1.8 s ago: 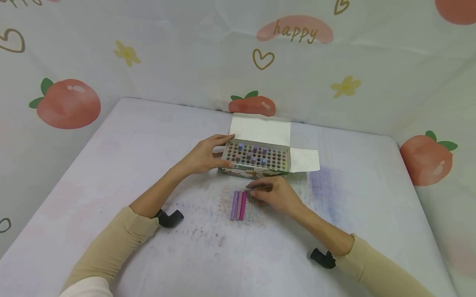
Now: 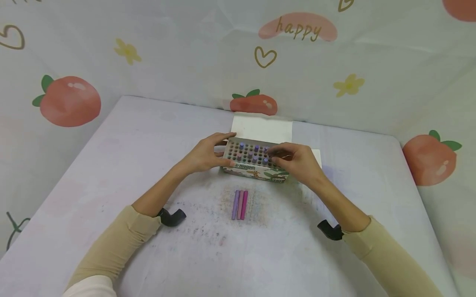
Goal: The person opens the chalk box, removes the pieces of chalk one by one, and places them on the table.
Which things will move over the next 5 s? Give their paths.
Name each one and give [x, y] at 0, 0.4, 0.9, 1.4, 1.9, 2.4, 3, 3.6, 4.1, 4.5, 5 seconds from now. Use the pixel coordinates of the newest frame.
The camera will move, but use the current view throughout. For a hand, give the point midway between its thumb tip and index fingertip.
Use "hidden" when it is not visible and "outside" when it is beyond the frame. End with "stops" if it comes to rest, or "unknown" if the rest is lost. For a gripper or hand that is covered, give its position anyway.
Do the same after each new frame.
periwinkle blue chalk stick: [266, 161] [266, 161] [265, 164] [265, 163] [264, 161] [267, 156] [272, 158] [267, 173] [260, 185] [256, 195] [250, 205]
right hand: [269, 157] [265, 163] [262, 165] [262, 164] [262, 160] [266, 153] [274, 150] [268, 163] [262, 174] [256, 181] [250, 191]

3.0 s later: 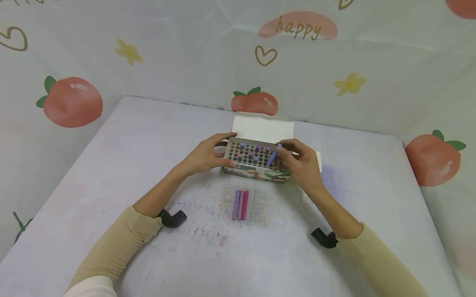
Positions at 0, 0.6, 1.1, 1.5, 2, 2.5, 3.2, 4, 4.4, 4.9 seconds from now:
periwinkle blue chalk stick: [273, 156] [268, 171] [262, 183] [258, 192] [252, 202] [249, 206] stops
right hand: [276, 148] [270, 161] [264, 171] [258, 179] [252, 189] [249, 194] [249, 196] [247, 195] [251, 188] [259, 174]

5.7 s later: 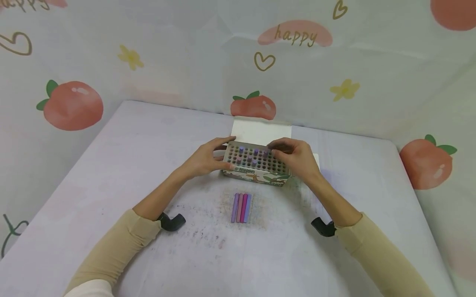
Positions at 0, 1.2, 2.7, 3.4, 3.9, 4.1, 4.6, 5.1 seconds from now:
light purple chalk stick: [266, 153] [266, 153] [270, 148] [274, 150] [272, 163] [271, 167] [269, 179] [261, 194]
right hand: [269, 150] [263, 155] [267, 145] [275, 142] [272, 153] [271, 158] [267, 170] [259, 185]

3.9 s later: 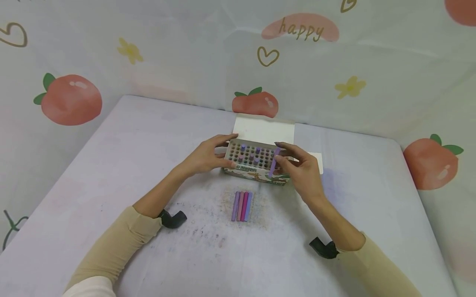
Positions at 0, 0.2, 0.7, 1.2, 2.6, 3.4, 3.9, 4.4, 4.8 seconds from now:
light purple chalk stick: [274, 163] [273, 167] [271, 178] [263, 193] [256, 204] [253, 207] stops
right hand: [275, 152] [273, 156] [269, 169] [260, 184] [254, 197] [256, 197] [260, 190] [264, 174] [265, 161]

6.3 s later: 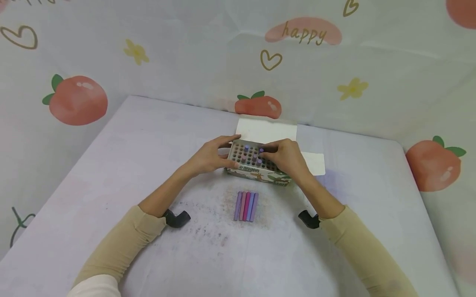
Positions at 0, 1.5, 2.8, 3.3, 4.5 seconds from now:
dark purple chalk stick: [261, 151] [266, 145] [267, 186] [264, 198] [258, 209]
right hand: [257, 152] [267, 137] [267, 176] [264, 188] [261, 198]

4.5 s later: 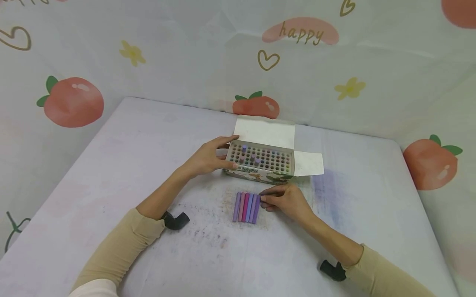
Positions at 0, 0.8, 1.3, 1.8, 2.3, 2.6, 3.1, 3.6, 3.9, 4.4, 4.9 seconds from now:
lilac chalk stick: [257, 162] [257, 162] [257, 162] [257, 162] [257, 162] [257, 162] [258, 161] [260, 158] [262, 156] [268, 152] [273, 160]
right hand: [260, 199] [259, 187] [265, 165] [260, 160] [257, 166] [256, 166] [256, 163] [257, 156] [261, 152] [270, 146] [275, 152]

